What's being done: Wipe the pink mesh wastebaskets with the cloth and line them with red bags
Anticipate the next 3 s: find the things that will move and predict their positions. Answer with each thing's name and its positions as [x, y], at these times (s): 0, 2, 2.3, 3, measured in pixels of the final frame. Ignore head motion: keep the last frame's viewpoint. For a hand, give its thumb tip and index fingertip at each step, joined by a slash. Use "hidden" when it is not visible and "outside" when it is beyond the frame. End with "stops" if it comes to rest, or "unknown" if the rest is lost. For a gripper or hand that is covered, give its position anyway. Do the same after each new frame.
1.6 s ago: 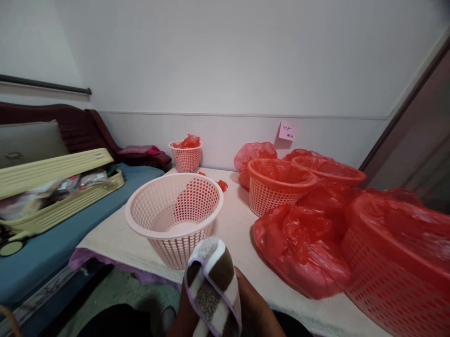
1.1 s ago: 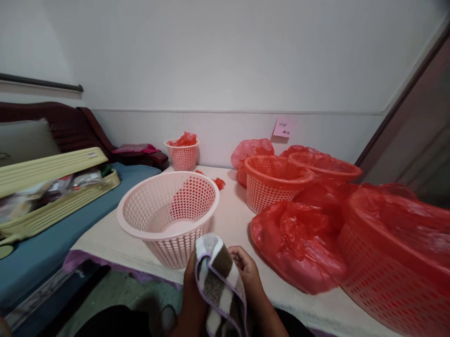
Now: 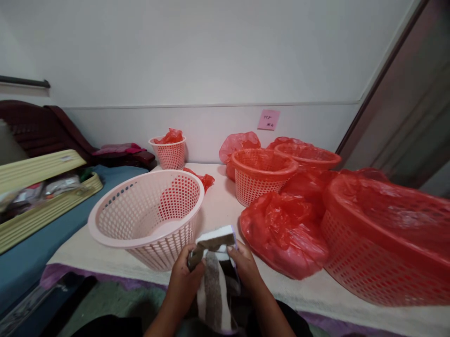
brown and white striped cloth: [215, 271] [237, 252] [222, 262] [219, 267]
left hand: [205, 257]/[202, 249] [209, 259]/[209, 259] [172, 279]/[171, 272] unknown

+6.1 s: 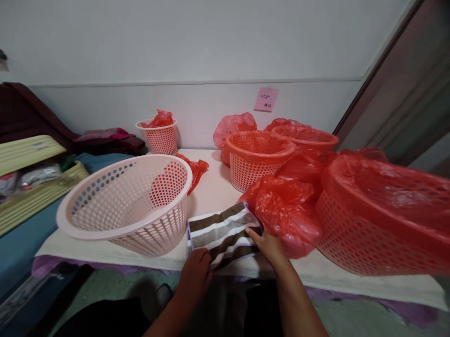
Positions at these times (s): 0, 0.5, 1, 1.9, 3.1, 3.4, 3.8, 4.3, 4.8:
brown and white striped cloth: [223, 235] [229, 240] [227, 244] [231, 246] [200, 245] [203, 244] stops
left hand: [207, 269]/[214, 262] [198, 267]/[209, 263] [194, 268]/[204, 264] [229, 244]/[234, 232] unknown
right hand: [249, 227]/[254, 220] [266, 229]/[264, 233] unknown

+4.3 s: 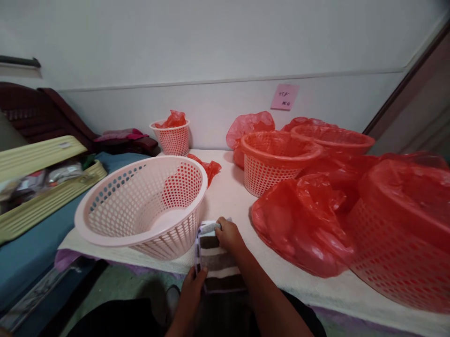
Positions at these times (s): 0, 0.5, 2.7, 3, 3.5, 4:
brown and white striped cloth: [217, 256] [217, 252] hidden [260, 246] [241, 190] [126, 261]
pale pink mesh wastebasket: [146, 206] [146, 206] [197, 266] [195, 296] [204, 294] [239, 256]
right hand: [219, 229]/[215, 226] [217, 232]/[215, 217] unknown

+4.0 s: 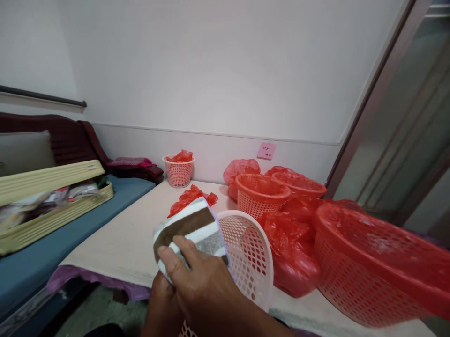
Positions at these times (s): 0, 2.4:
brown and white striped cloth: [190, 236] [260, 249]
pale pink mesh wastebasket: [238, 257] [197, 278]
left hand: [192, 272]/[189, 258] [158, 309]/[160, 301]
right hand: [183, 278]/[165, 245] [256, 270]/[259, 258]

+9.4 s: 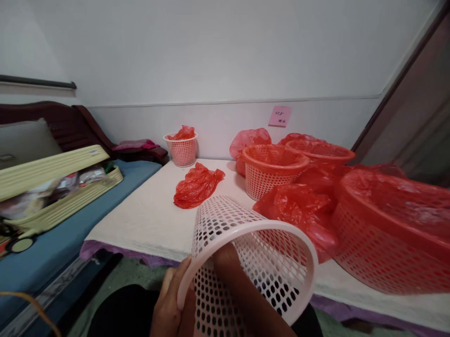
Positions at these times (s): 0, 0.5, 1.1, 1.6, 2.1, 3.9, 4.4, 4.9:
brown and white striped cloth: hidden hidden [214, 247] [211, 254] [219, 269] [216, 265] [220, 258] [218, 267]
left hand: [190, 284]/[192, 261] [190, 283]/[192, 258] [189, 272]/[189, 254] [188, 266]/[189, 250] [184, 262]/[188, 248] unknown

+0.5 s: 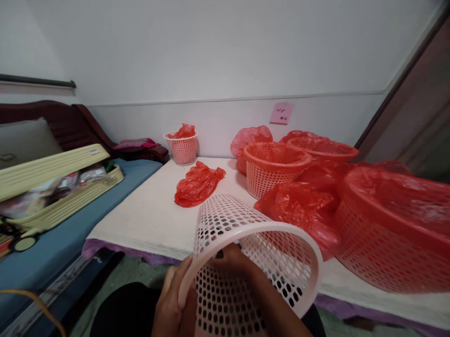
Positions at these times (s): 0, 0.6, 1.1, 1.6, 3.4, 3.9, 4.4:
brown and white striped cloth: hidden [215, 245] [211, 253] [220, 267] [217, 264] [221, 256] [219, 265]
left hand: [191, 282]/[193, 257] [190, 271]/[190, 252] [189, 264]/[190, 249] [185, 260]/[189, 247] unknown

